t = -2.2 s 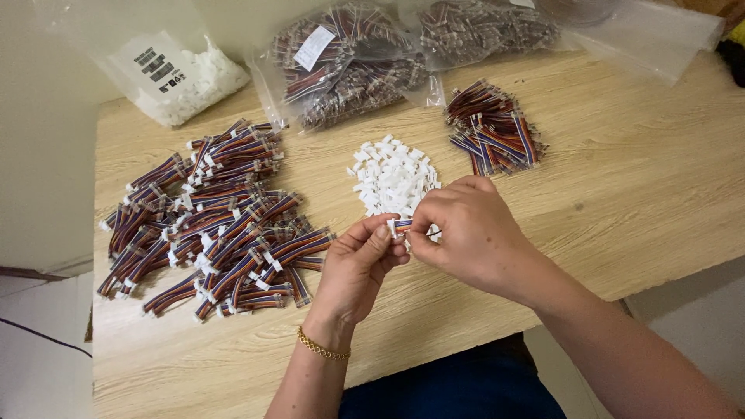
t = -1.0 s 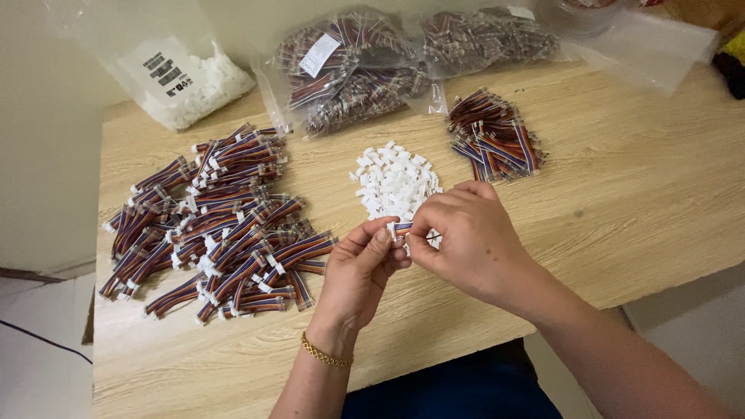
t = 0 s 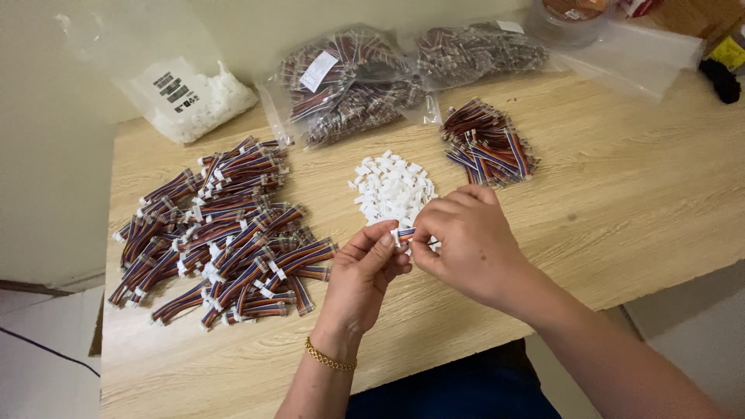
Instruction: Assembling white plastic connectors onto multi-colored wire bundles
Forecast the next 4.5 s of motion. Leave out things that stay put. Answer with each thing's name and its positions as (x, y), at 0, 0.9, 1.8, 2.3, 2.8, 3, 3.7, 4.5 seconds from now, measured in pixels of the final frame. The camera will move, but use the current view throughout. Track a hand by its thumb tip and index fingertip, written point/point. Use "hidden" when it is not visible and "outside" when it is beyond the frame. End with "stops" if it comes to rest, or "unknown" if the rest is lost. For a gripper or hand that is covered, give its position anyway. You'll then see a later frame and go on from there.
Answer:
multi-colored wire bundle with white connector: (405, 235) (406, 239) (378, 218) (297, 226) (223, 234) stops
multi-colored wire bundle: (517, 154) (517, 154) (517, 154) (515, 151) (516, 149) (519, 142) (416, 251) (423, 262)
left hand: (389, 238)/(396, 226) (392, 243)/(394, 230) (342, 233)/(340, 221) unknown
right hand: (413, 242)/(423, 247) (415, 244)/(419, 249) (443, 205)/(440, 197) (514, 177)/(526, 168) (525, 172)/(527, 172) (524, 169)/(526, 164) (440, 241)/(438, 225) (432, 232)/(431, 241)

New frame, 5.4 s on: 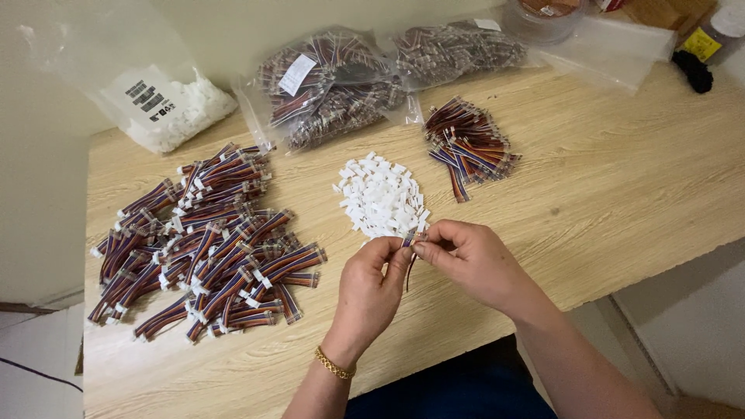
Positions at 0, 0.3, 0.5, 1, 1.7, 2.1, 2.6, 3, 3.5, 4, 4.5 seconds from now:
multi-colored wire bundle: (409, 256) (407, 251) (406, 248) (425, 247) (416, 265) (411, 248) (412, 254) (410, 265) (417, 266) (417, 265) (397, 258)
left hand: (406, 249)/(411, 252) (408, 252)/(414, 258) (405, 252)/(410, 256) (405, 263)/(407, 272) (409, 264)/(411, 265) (408, 251)/(404, 240) (407, 243)/(405, 242) (401, 256)/(403, 258) (362, 266)/(359, 257) (368, 257)/(364, 250) (383, 254)/(380, 237)
right hand: (419, 249)/(421, 252) (417, 241)/(422, 248) (418, 243)/(418, 237) (449, 225)/(445, 230) (417, 256)/(427, 259) (417, 247)/(428, 253) (420, 252)/(421, 259) (410, 264)/(410, 271) (423, 266)/(423, 269) (424, 265)/(422, 269) (402, 258)/(402, 264)

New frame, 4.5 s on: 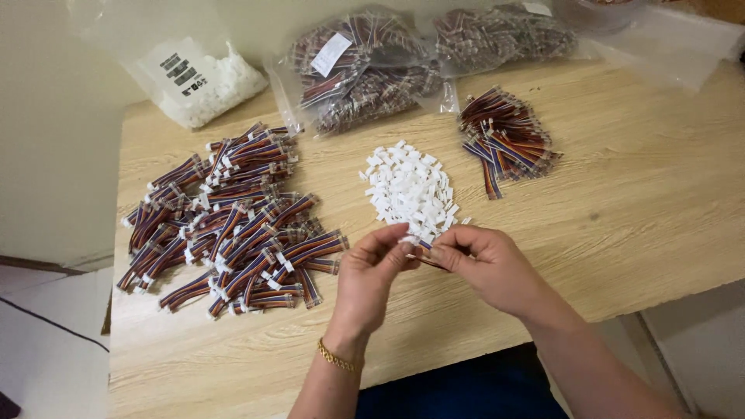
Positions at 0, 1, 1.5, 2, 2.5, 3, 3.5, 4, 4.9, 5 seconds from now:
multi-colored wire bundle: (427, 253) (436, 260) (433, 267) (437, 257) (439, 268) (448, 282) (442, 290) (427, 273) (415, 278) (414, 277)
white plastic connector: (407, 241) (424, 262) (413, 256) (424, 259) (424, 266) (415, 266) (403, 281) (398, 262) stops
left hand: (410, 246)/(407, 228) (430, 274)/(420, 257) (423, 270)/(409, 253) (429, 277)/(424, 265) (426, 271)/(425, 271) (397, 266)/(407, 257) (399, 285)/(406, 296) (394, 274)/(396, 253) (386, 268)/(396, 249) (385, 269)/(395, 250)
right hand: (430, 252)/(429, 259) (435, 259)/(435, 267) (436, 266)/(435, 272) (440, 256)/(438, 263) (442, 268)/(444, 281) (448, 278)/(451, 286) (435, 279)/(432, 287) (434, 273)/(435, 284) (421, 277)/(426, 284) (422, 278)/(427, 284)

